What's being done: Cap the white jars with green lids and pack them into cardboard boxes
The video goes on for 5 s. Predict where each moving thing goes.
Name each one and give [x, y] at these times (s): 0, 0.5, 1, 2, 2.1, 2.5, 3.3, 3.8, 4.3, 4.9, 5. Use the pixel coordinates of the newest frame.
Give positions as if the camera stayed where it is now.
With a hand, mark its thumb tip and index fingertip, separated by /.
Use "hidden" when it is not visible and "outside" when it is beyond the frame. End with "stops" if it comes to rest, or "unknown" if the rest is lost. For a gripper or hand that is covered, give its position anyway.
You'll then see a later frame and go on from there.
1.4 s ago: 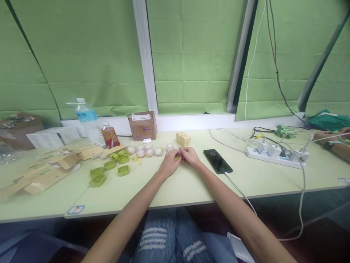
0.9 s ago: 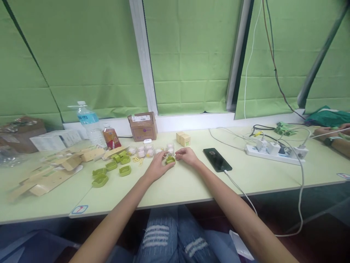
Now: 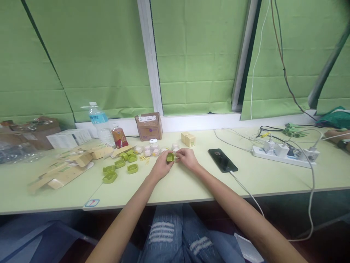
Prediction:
right hand: [176, 154]/[175, 155] [172, 156]/[171, 155] [171, 159]/[170, 158] [174, 160]/[174, 163] [174, 159]/[174, 164] [175, 159]/[173, 162] [175, 159]/[171, 161] [176, 160]/[171, 164] [176, 160]/[172, 166] [173, 164]/[172, 170] [173, 163]/[172, 168]

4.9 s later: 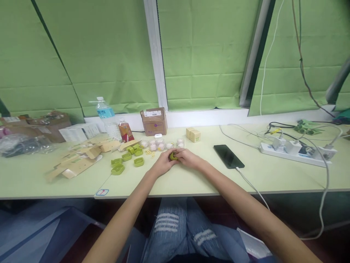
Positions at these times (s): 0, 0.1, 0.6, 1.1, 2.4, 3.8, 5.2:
left hand: [179, 161]/[180, 151] [179, 162]/[180, 151] [181, 163]/[182, 152] [180, 162]/[180, 150] [180, 163]/[181, 151] [175, 156]/[176, 155] [174, 156]/[177, 156]
right hand: [177, 159]/[177, 164] [178, 158]/[176, 163] [180, 158]/[178, 162] [179, 157]/[176, 157] [178, 158]/[178, 151] [179, 155]/[176, 156] [179, 155]/[175, 159]

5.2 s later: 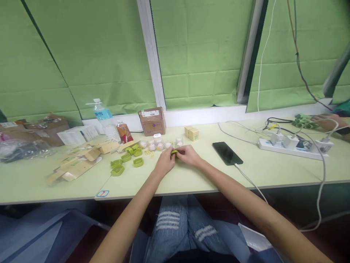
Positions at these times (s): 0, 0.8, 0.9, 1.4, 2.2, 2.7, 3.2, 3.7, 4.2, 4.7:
green plastic lid: [174, 152] [175, 153] [174, 153] [172, 151] [194, 136] [191, 138] [191, 138] [190, 139] [187, 139] [184, 140]
small round white jar: [179, 144] [179, 144] [179, 144] [179, 144] [179, 144] [183, 149] [176, 146] [173, 148] [172, 145] [171, 143]
left hand: [174, 155]/[176, 155] [173, 156]/[177, 155] [173, 157]/[176, 155] [174, 153]/[173, 151] [187, 149]/[183, 141] [186, 152]/[184, 146] [176, 139]/[176, 144] [185, 147]/[178, 147] [176, 143]/[175, 142] [180, 140]/[175, 138]
right hand: [178, 154]/[175, 158] [176, 154]/[177, 159] [174, 154]/[177, 159] [175, 151]/[176, 153] [196, 139]/[194, 138] [193, 140]/[190, 140] [194, 140]/[191, 140] [192, 140]/[190, 140] [190, 140]/[187, 139] [185, 136]/[183, 136]

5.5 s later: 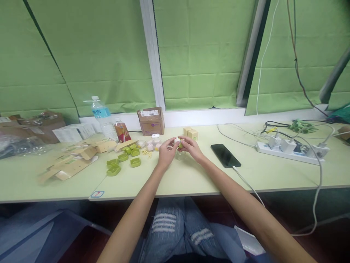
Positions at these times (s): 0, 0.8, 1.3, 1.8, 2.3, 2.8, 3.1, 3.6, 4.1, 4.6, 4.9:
left hand: [179, 142]/[177, 139] [178, 143]/[176, 140] [178, 143]/[176, 140] [179, 144]/[178, 138] [180, 146]/[179, 137] [180, 147]/[180, 141] [180, 146]/[181, 140] [181, 146]/[184, 140] [183, 147]/[184, 141] [183, 142]/[178, 139] [182, 142]/[179, 139]
right hand: [181, 141]/[178, 138] [180, 142]/[177, 138] [179, 141]/[178, 138] [179, 142]/[179, 139] [180, 144]/[178, 139] [180, 142]/[179, 143] [181, 141]/[182, 149] [183, 140]/[185, 150] [182, 141]/[186, 150] [182, 138]/[181, 141] [180, 139]/[176, 141]

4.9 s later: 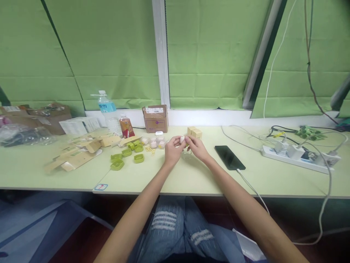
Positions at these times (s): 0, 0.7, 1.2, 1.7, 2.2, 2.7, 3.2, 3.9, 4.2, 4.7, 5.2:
left hand: [187, 140]/[183, 138] [185, 143]/[183, 136] [186, 142]/[183, 137] [185, 143]/[183, 137] [185, 145]/[182, 138] [183, 143]/[177, 142] [181, 141]/[176, 143] [181, 143]/[179, 143] stops
right hand: [185, 137]/[181, 139] [186, 138]/[182, 134] [189, 138]/[184, 135] [186, 146]/[179, 134] [185, 145]/[180, 139] [181, 144]/[177, 134] stops

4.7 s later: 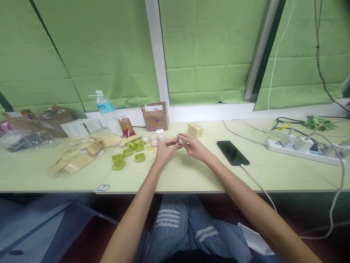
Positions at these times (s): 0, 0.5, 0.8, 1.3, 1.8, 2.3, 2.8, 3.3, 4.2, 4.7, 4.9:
green plastic lid: [179, 140] [180, 140] [180, 140] [181, 139] [173, 141] [173, 144] stops
small round white jar: [181, 141] [181, 140] [180, 139] [177, 138] [172, 146] [172, 149] [172, 149] stops
left hand: [182, 143]/[181, 140] [181, 141]/[181, 138] [185, 142]/[180, 134] [180, 138]/[176, 132] [175, 146]/[170, 139] [176, 149]/[174, 143] [177, 149]/[174, 142] [175, 147]/[174, 143] [176, 153]/[178, 143] stops
right hand: [182, 144]/[174, 136] [181, 143]/[174, 134] [181, 143]/[175, 133] [180, 142]/[176, 132] [174, 149]/[170, 140] [176, 152]/[170, 143] [177, 151]/[170, 143] [177, 151]/[171, 144] stops

